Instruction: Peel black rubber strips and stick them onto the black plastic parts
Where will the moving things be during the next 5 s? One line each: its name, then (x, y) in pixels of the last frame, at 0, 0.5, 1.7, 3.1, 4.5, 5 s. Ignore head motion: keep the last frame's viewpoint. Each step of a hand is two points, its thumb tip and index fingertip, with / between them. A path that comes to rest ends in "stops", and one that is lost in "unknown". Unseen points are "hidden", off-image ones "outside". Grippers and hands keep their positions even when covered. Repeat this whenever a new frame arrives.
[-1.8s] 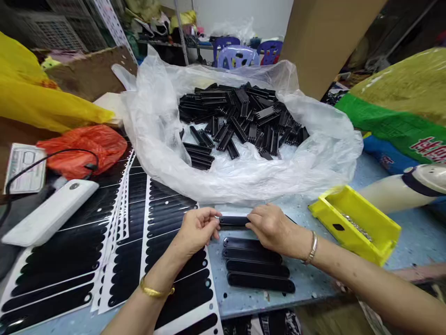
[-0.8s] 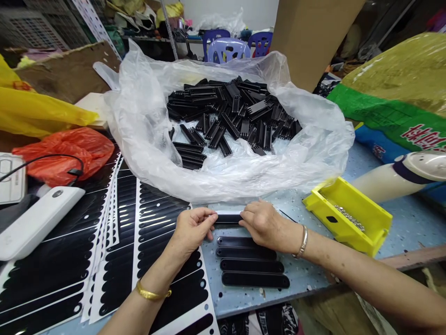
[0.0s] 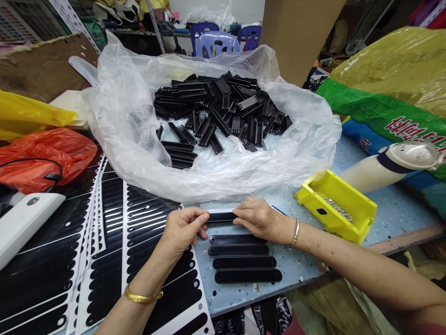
black plastic part with rubber strip: (222, 218) (223, 217) (229, 217) (224, 218) (250, 230) (245, 302)
left hand: (213, 213)/(210, 216) (214, 214)/(210, 216) (214, 214)/(210, 216) (214, 217)/(210, 217) (248, 240)/(247, 256) (231, 238)/(234, 230)
right hand: (234, 219)/(234, 220) (233, 220)/(234, 220) (262, 195)/(257, 197) (234, 207)/(246, 217) (249, 218)/(246, 212) (225, 299)/(216, 271)

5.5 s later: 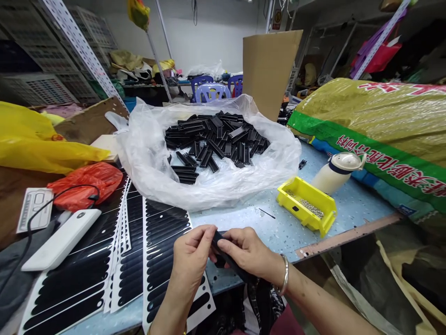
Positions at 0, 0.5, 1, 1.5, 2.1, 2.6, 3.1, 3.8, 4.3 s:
black plastic part with rubber strip: (231, 258) (228, 260) (223, 256) (218, 241) (218, 229) (228, 221) (229, 226) (230, 233) (226, 231)
black plastic part with rubber strip: (232, 233) (232, 233) (232, 233) (232, 233) (232, 233) (232, 233) (232, 233) (235, 245) (228, 238)
black plastic part with rubber strip: (232, 242) (232, 242) (232, 242) (232, 242) (232, 242) (232, 242) (232, 242) (235, 252) (230, 246)
black plastic part with rubber strip: (235, 250) (235, 250) (235, 250) (235, 250) (235, 250) (235, 250) (235, 250) (235, 261) (230, 256)
black plastic part with rubber strip: (238, 260) (238, 260) (238, 260) (238, 260) (238, 260) (238, 260) (238, 260) (235, 269) (232, 265)
left hand: (215, 226)/(219, 231) (210, 231)/(213, 238) (204, 233)/(207, 232) (199, 225)/(202, 226) (202, 216)/(205, 217) (212, 209)/(214, 217) (216, 222)/(219, 217) (204, 245)/(204, 230) (205, 236)/(208, 222)
right hand: (218, 240)/(220, 258) (219, 231)/(220, 252) (220, 246)/(231, 266) (231, 237)/(238, 259) (222, 224)/(240, 239) (243, 198)/(244, 211) (226, 229)/(233, 222) (240, 284)/(227, 227) (240, 240)/(237, 222)

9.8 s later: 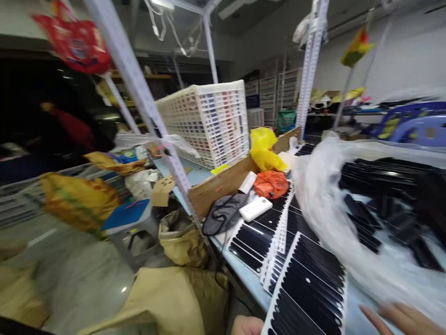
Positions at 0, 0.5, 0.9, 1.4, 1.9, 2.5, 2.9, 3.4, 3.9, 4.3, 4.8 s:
sheet of black rubber strips: hidden hidden (287, 229) (274, 245) (282, 230) (290, 236) stops
patterned black plastic part: hidden hidden hidden hidden (361, 221) (372, 222) (433, 267) outside outside outside outside
patterned black plastic part: hidden hidden hidden hidden hidden hidden (427, 272) outside outside outside outside

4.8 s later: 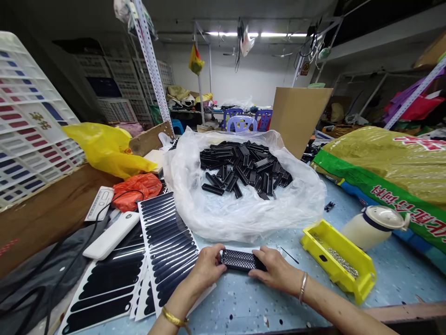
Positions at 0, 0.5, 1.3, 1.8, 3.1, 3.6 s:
patterned black plastic part: hidden (211, 187) (238, 193) hidden (253, 334) (250, 270)
patterned black plastic part: hidden hidden (211, 179) (208, 178) outside hidden
left hand: (220, 266)/(228, 256) (212, 203)/(219, 201) (214, 177)/(211, 183) (212, 182)/(212, 184) (239, 328)/outside (225, 259)/(217, 240)
right hand: (252, 275)/(253, 261) (224, 201)/(223, 204) (247, 201)/(245, 203) unknown

